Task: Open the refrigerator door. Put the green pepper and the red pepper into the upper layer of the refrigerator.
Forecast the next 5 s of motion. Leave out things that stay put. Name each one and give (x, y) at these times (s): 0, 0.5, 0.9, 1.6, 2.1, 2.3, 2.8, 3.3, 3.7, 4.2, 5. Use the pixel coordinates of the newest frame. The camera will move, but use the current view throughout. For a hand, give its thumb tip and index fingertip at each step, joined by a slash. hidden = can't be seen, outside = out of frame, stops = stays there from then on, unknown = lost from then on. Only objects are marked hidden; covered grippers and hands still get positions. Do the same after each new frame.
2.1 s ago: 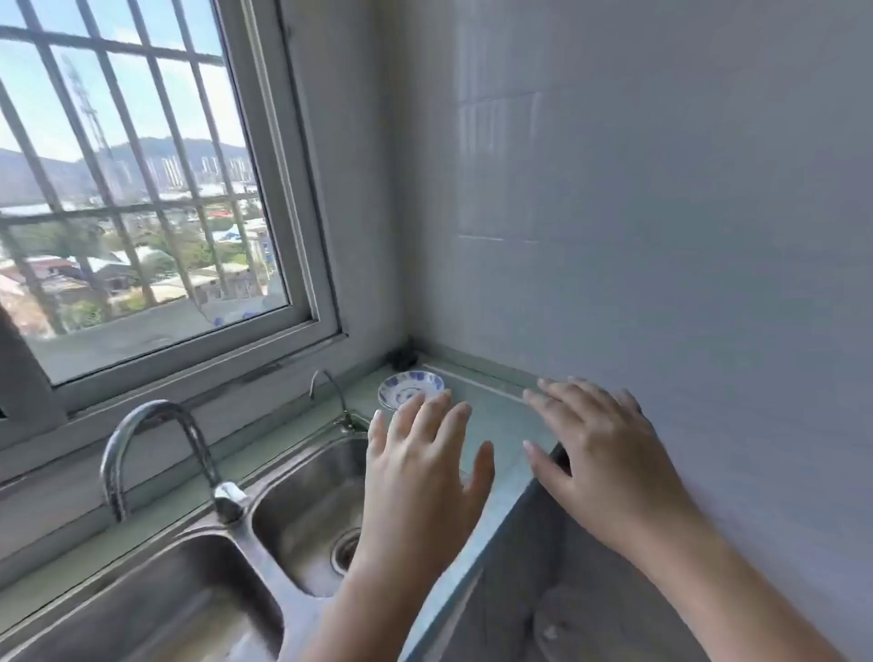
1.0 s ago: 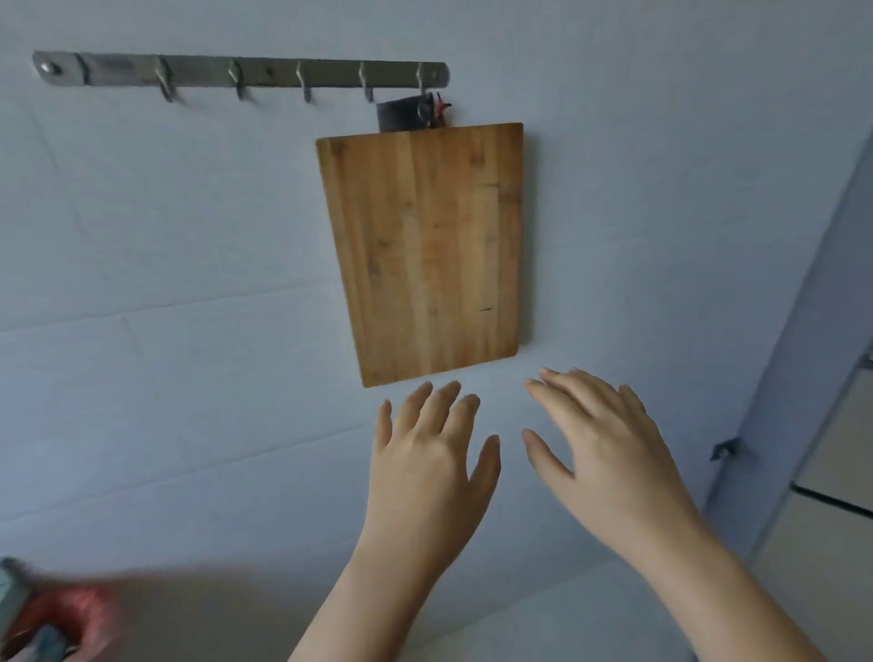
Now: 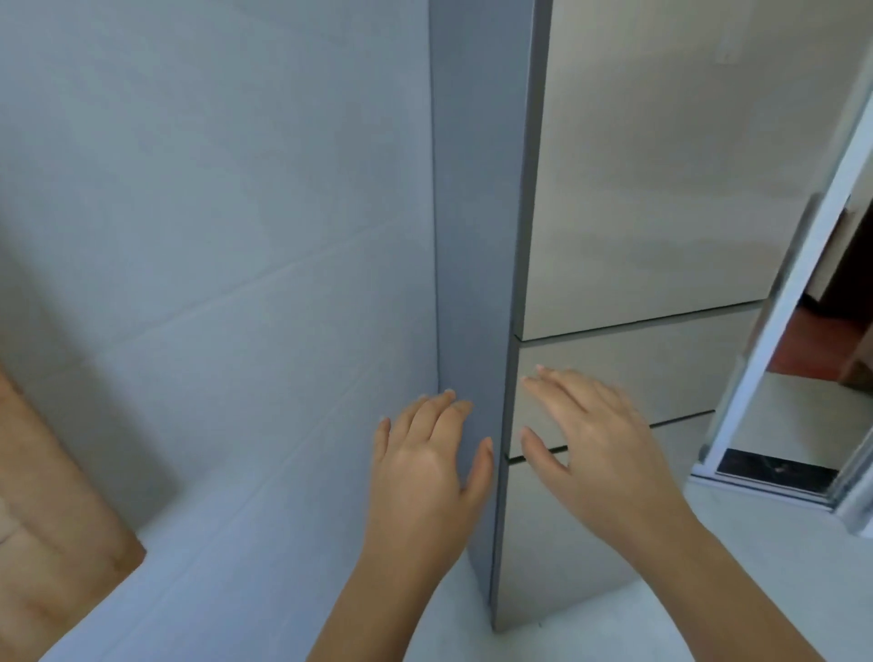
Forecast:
beige upper refrigerator door: (682, 150) (682, 150) (638, 133) (628, 142) (657, 175) (671, 181) (749, 184) (809, 165) (855, 164) outside outside
left hand: (483, 442)/(469, 415) (534, 305)/(530, 286) (535, 285)/(528, 266) (545, 290)/(540, 275) (606, 333)/(602, 303) (640, 353)/(643, 318) (687, 368)/(705, 345) (640, 354)/(645, 333) (692, 356)/(698, 334) outside outside
right hand: (527, 419)/(529, 382) (567, 313)/(564, 300) (556, 290)/(554, 280) (569, 298)/(571, 287) (623, 339)/(628, 323) (655, 360)/(665, 342) (741, 381)/(757, 361) (682, 337)/(695, 299) (742, 336)/(769, 303) outside outside

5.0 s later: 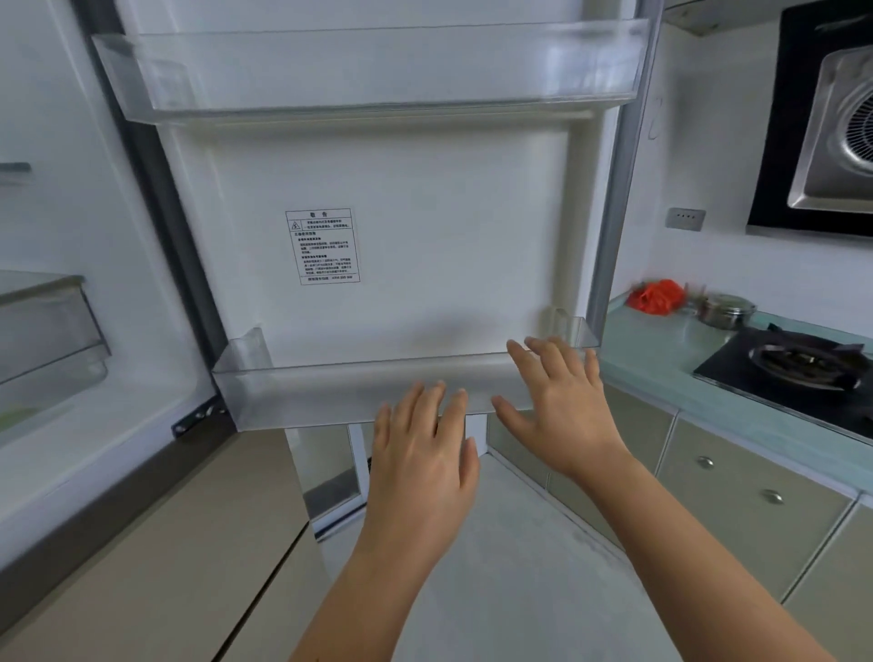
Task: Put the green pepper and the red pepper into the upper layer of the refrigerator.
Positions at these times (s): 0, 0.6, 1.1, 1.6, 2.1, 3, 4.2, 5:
beige upper refrigerator door: (396, 191) (386, 187) (435, 222) stops
left hand: (467, 437)/(458, 397) (482, 364)/(479, 337) (579, 387)/(590, 364) outside unknown
right hand: (496, 398)/(515, 357) (494, 350)/(507, 302) (618, 392)/(629, 374) outside unknown

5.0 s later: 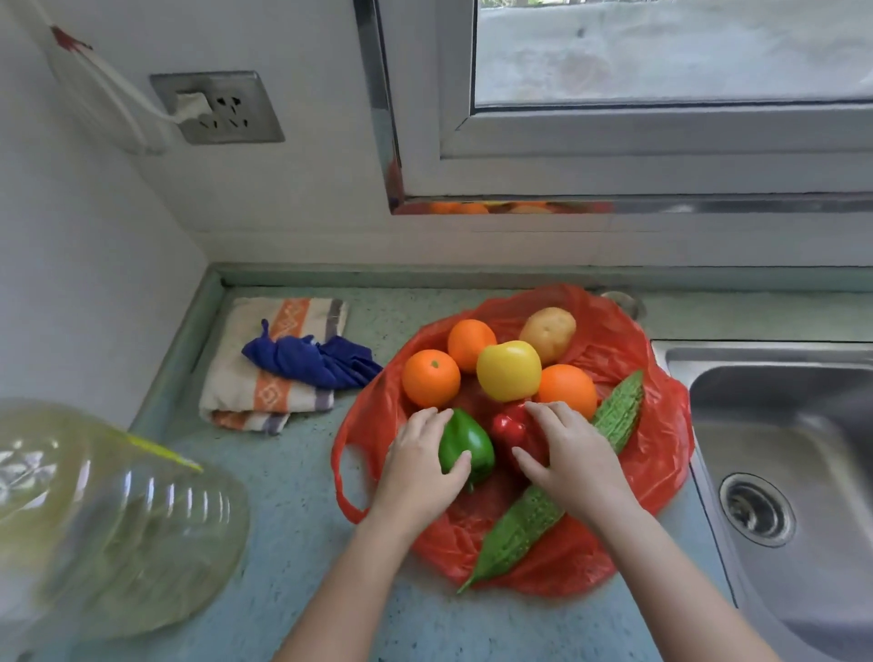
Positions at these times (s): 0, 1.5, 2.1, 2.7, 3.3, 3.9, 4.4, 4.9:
green bell pepper: (464, 445) (482, 443) outside hidden hidden hidden hidden hidden
red bell pepper: (518, 434) (571, 432) outside hidden hidden hidden hidden hidden
left hand: (468, 444)/(452, 397) (516, 490)/(481, 387) outside unknown
right hand: (515, 457)/(526, 409) (541, 470)/(589, 381) outside unknown

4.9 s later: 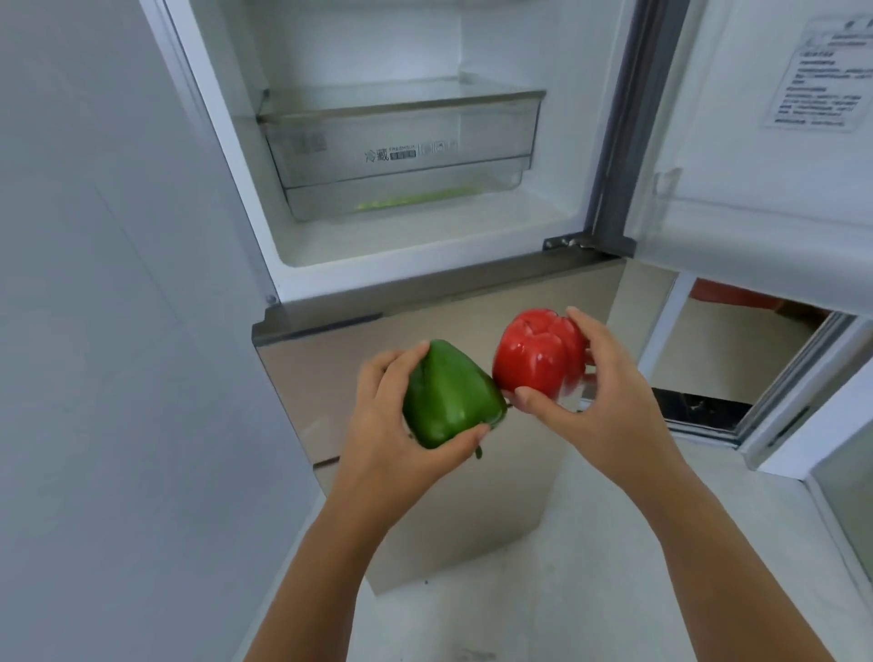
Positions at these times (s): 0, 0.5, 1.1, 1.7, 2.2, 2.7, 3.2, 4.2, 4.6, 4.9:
green bell pepper: (449, 396) (418, 218) (395, 2) outside outside outside outside outside outside hidden
red bell pepper: (540, 355) (492, 192) outside outside outside outside outside outside hidden hidden
left hand: (489, 438)/(437, 341) (441, 233)/(410, 176) (422, 28)/outside outside outside outside outside (315, 39)/(289, 11) (249, 132)/(214, 107) (130, 218)/(68, 198)
right hand: (509, 397)/(558, 304) (473, 224)/(504, 159) (455, 9)/outside outside outside outside outside outside (259, 98)/(234, 88) (135, 177)/(99, 162)

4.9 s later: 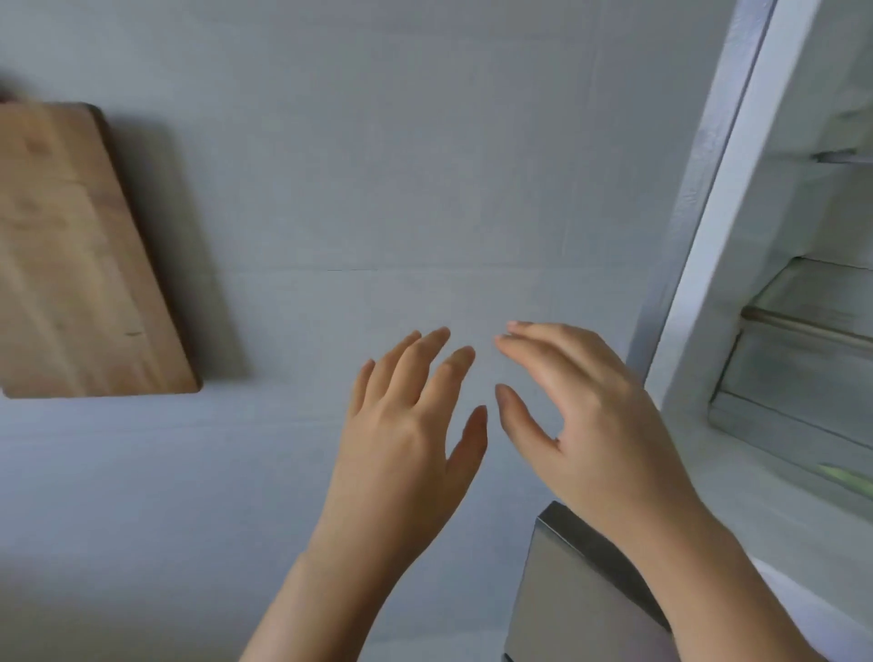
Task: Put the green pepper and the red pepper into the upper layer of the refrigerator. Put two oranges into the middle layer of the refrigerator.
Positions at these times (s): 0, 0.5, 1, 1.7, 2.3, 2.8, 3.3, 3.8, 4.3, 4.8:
left hand: (476, 404)/(458, 355) outside unknown
right hand: (504, 379)/(501, 339) outside/(31, 461) unknown

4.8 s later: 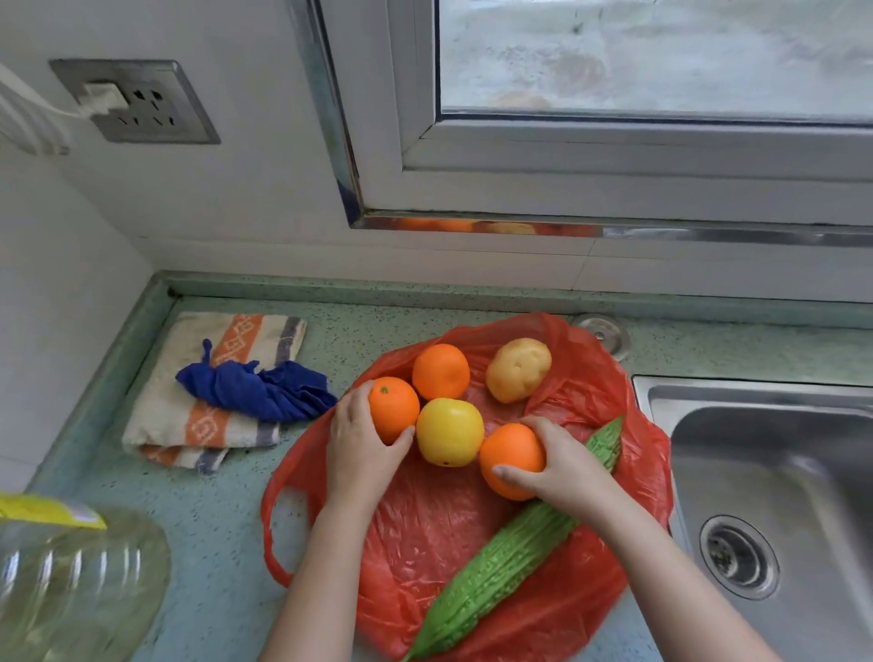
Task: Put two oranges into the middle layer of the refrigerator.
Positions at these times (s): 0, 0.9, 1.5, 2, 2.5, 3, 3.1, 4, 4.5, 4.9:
orange with a green stem spot: (390, 408) (470, 478) outside hidden hidden hidden hidden hidden hidden hidden
orange: (513, 460) (624, 504) outside hidden hidden hidden hidden hidden hidden hidden
left hand: (411, 423)/(367, 378) (507, 538)/(440, 440) outside unknown
right hand: (492, 466)/(516, 412) (588, 544)/(653, 431) outside unknown

